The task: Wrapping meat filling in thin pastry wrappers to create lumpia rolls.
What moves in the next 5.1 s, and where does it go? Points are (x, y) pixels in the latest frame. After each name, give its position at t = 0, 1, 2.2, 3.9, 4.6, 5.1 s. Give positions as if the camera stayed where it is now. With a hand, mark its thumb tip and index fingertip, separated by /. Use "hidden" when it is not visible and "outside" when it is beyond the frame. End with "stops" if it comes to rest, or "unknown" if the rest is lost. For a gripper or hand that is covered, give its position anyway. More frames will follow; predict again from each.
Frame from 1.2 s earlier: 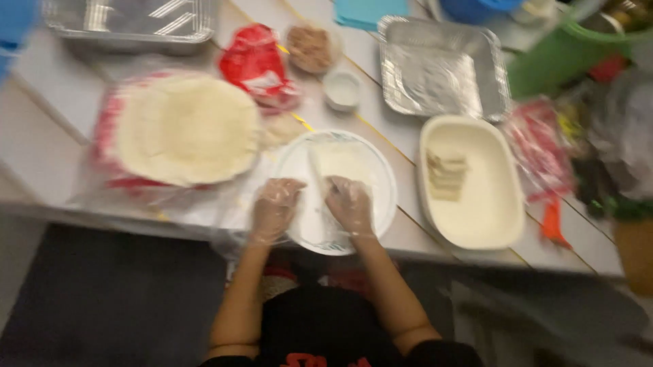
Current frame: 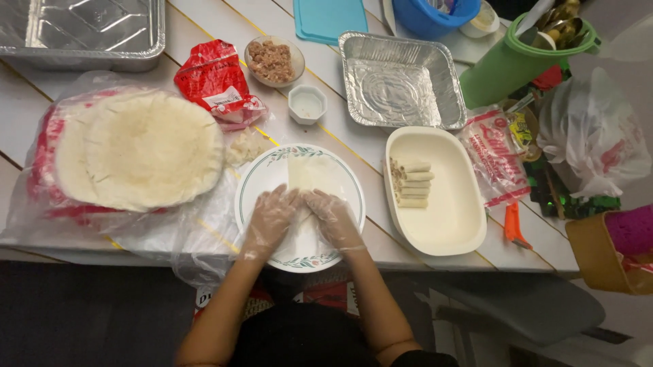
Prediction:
left hand: (290, 211)/(301, 200) (316, 169)/(320, 162) (304, 146)/(306, 143) (302, 195)/(293, 196) (286, 186)/(295, 185) (286, 183)/(293, 181)
right hand: (310, 207)/(300, 196) (333, 211)/(323, 198) (324, 217)/(316, 203) (335, 173)/(315, 162) (313, 134)/(307, 126) (325, 175)/(308, 156)

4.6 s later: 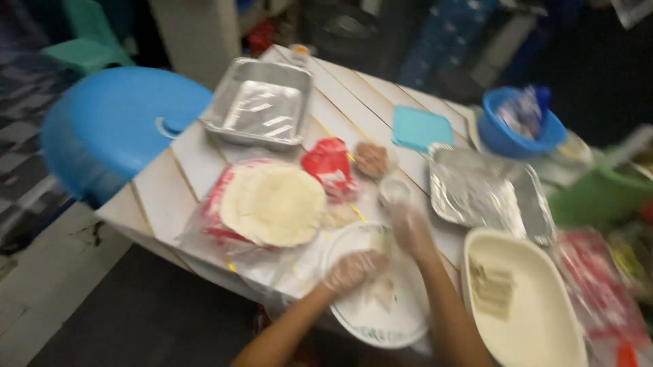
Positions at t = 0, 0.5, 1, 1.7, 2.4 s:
left hand: (360, 258)/(368, 259) (360, 255)/(367, 254) (361, 278)/(370, 277) (370, 290)/(372, 289) (361, 293)/(361, 294)
right hand: (393, 216)/(389, 209) (398, 255)/(384, 234) (410, 283)/(395, 262) (390, 276)/(374, 265) (394, 273)/(380, 269)

